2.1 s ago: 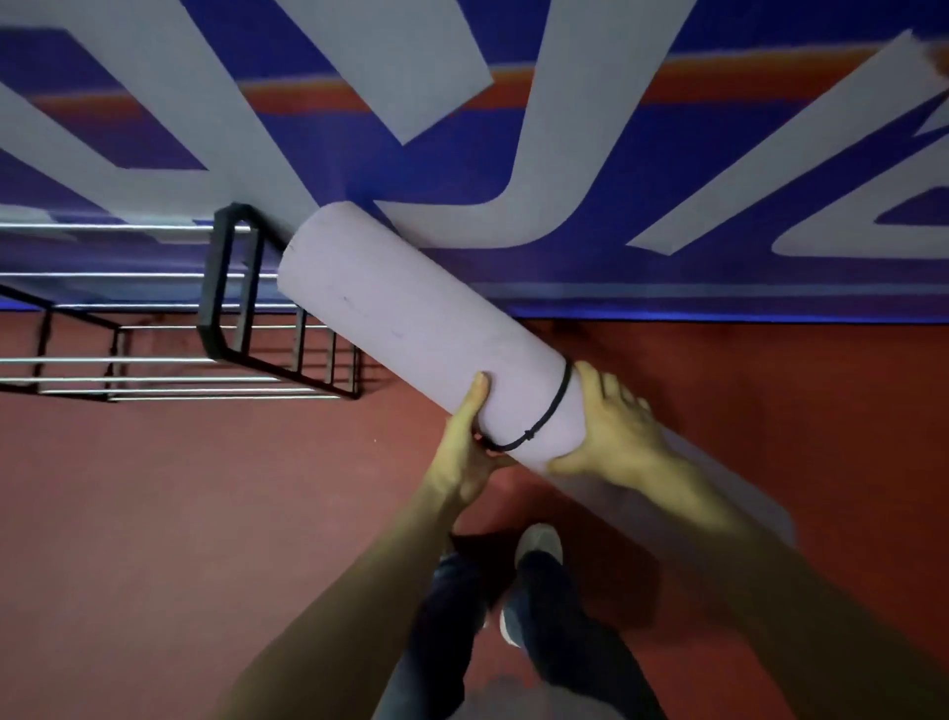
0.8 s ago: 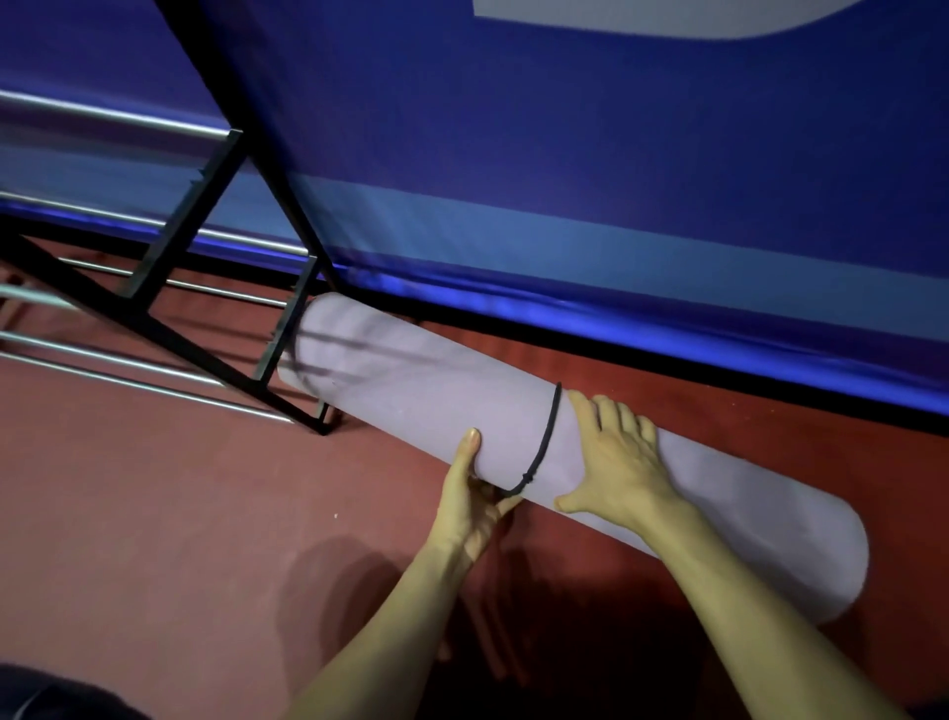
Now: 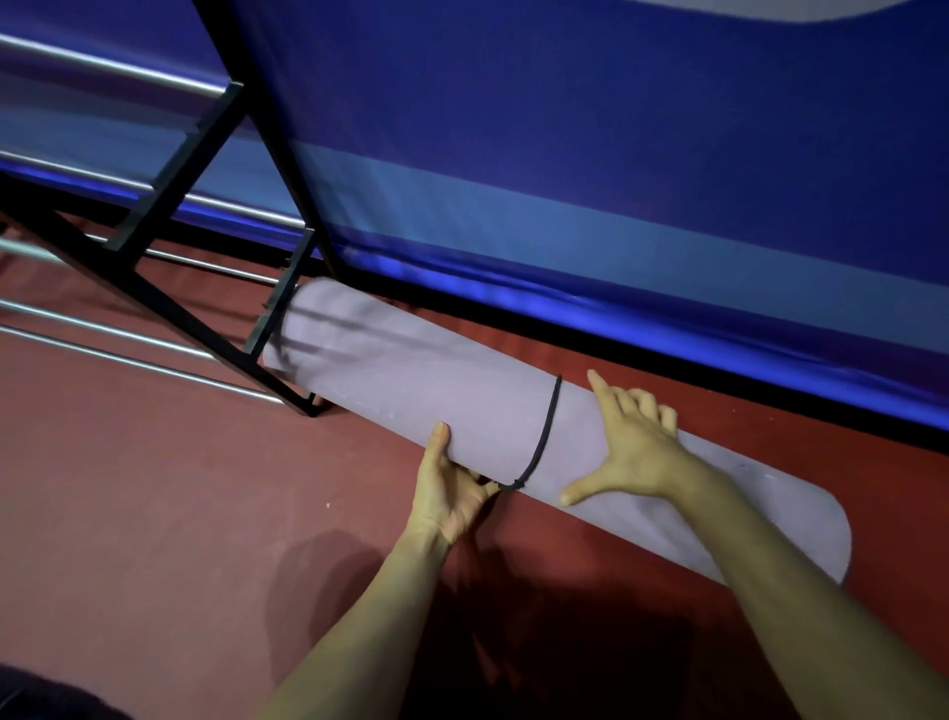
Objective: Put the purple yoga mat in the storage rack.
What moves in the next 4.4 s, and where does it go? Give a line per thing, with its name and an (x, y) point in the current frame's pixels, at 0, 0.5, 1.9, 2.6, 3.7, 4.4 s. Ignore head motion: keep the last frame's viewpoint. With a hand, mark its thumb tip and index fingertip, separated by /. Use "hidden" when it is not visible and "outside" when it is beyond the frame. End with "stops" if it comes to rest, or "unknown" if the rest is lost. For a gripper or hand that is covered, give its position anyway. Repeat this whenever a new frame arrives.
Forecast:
purple rolled yoga mat: (537, 430) (537, 426) (384, 346) (352, 339) (186, 293) (177, 294)
left hand: (454, 414)/(479, 414) (348, 373)/(411, 357) (341, 327)/(351, 356) (216, 334)/(199, 356) (329, 360)/(295, 383) (351, 353)/(330, 383)
right hand: (555, 499)/(588, 371) (551, 488)/(583, 381) (484, 427)/(504, 338) (564, 365)/(594, 382) (390, 327)/(418, 316) (402, 343)/(407, 349)

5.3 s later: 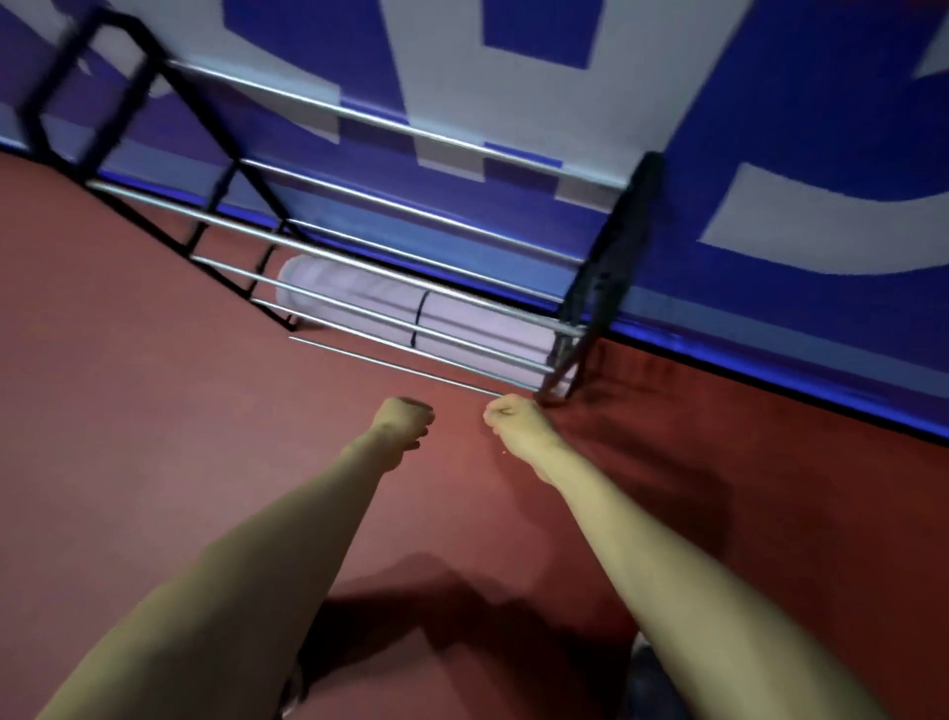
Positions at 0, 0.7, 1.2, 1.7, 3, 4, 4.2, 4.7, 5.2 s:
left hand: (431, 420)/(439, 414) (267, 343)/(260, 331) (275, 341)/(284, 322) (285, 345)/(284, 319) (279, 338)/(281, 319) (280, 328)/(284, 326) (279, 347)/(281, 325) (287, 351)/(283, 321) (276, 354)/(281, 330)
right hand: (488, 422)/(492, 434) (305, 351)/(310, 338) (310, 337)/(318, 336) (311, 338)/(315, 337) (302, 343)/(304, 340) (308, 337)/(306, 330) (307, 339)/(305, 333) (311, 345)/(306, 337) (311, 347)/(307, 324)

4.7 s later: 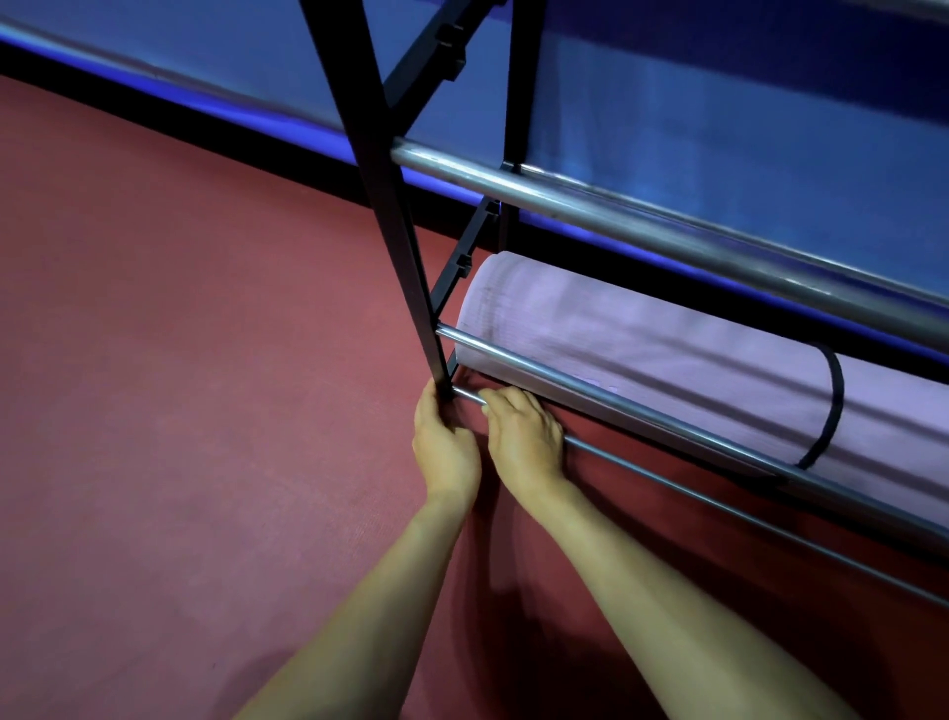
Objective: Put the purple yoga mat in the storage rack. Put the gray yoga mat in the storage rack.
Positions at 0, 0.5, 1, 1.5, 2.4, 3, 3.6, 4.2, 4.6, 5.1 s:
thin silver rack rod: (694, 496) (719, 508) stops
left hand: (448, 433)/(443, 372) (429, 438)/(433, 387) outside unknown
right hand: (488, 423)/(481, 406) (501, 432)/(492, 383) outside unknown

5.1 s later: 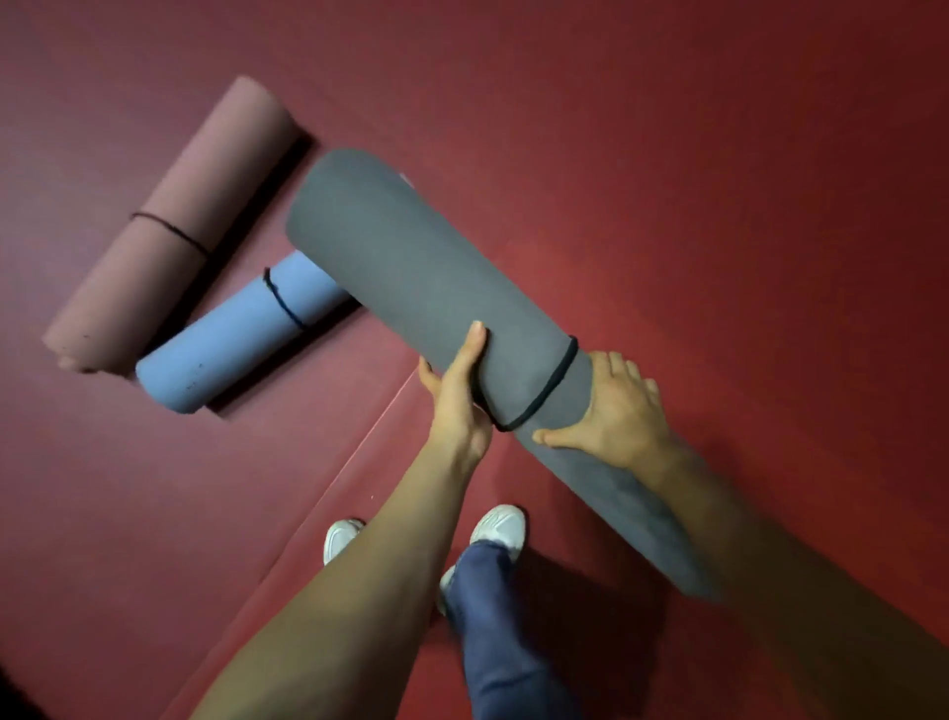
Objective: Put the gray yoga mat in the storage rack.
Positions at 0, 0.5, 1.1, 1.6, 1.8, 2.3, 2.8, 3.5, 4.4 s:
gray rolled yoga mat: (526, 379) (847, 63) outside outside outside outside outside outside outside
left hand: (485, 327)/(455, 338) outside outside outside outside outside outside outside outside
right hand: (530, 435)/(584, 360) outside outside outside outside outside outside outside outside

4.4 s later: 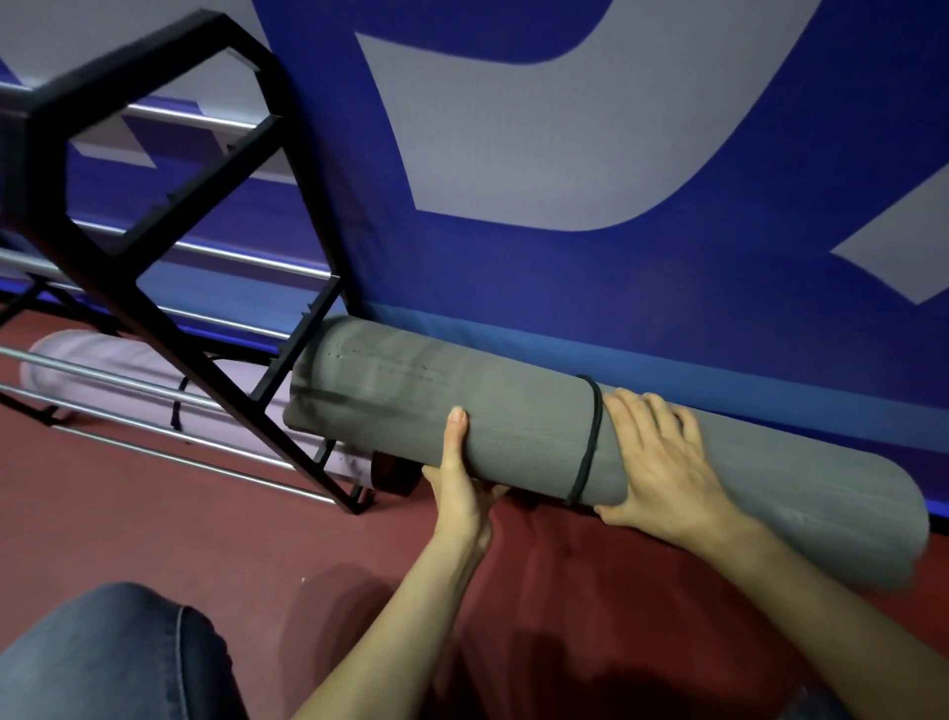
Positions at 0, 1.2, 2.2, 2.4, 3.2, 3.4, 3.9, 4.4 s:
gray rolled yoga mat: (589, 441) (357, 392) (270, 360) (250, 354) (175, 346) (172, 348) (188, 351) (188, 351)
left hand: (458, 407)/(449, 419) (295, 379)/(325, 373) (394, 381)/(408, 386) (382, 377)/(379, 381) (350, 361)/(361, 383) (348, 357)/(363, 388) (341, 410)/(343, 421) unknown
right hand: (597, 529)/(613, 412) (503, 481)/(510, 340) (454, 383)/(514, 311) (447, 377)/(493, 326) (364, 338)/(408, 336) (361, 335)/(407, 338) (450, 338)/(478, 333) unknown

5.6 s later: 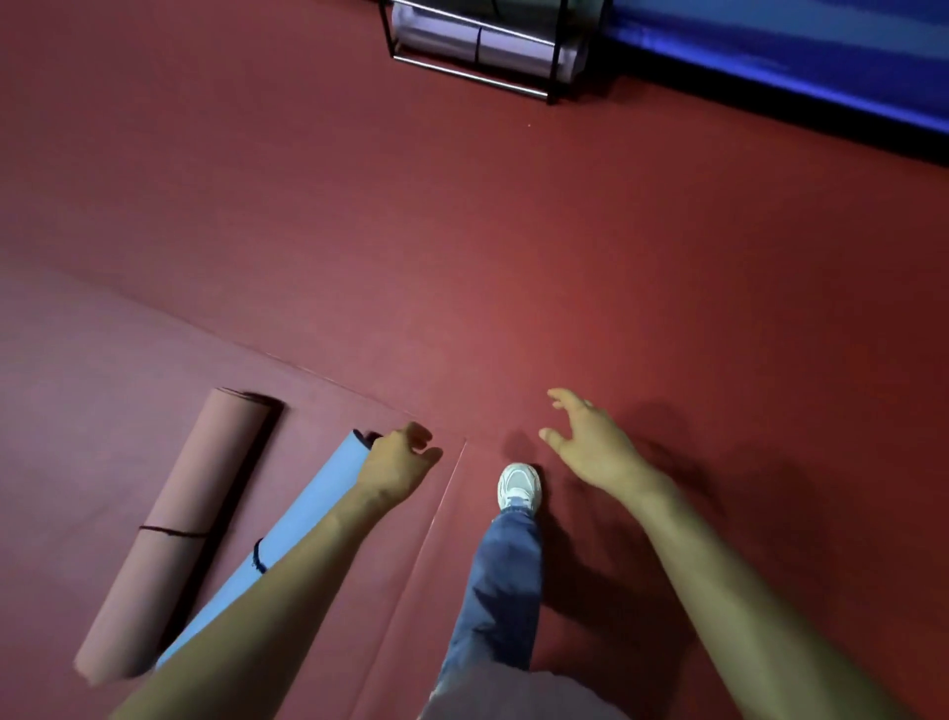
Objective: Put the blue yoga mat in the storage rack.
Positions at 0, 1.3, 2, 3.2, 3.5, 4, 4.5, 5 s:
blue rolled yoga mat: (267, 552) (267, 552) (268, 562) (298, 189) outside outside outside outside
left hand: (436, 448)/(427, 439) (231, 563)/(235, 572) (233, 594)/(250, 604) (207, 111)/(287, 178) outside outside outside outside
right hand: (541, 432)/(548, 392) (281, 567)/(261, 514) (286, 577)/(263, 531) (286, 242)/(388, 160) outside outside outside outside

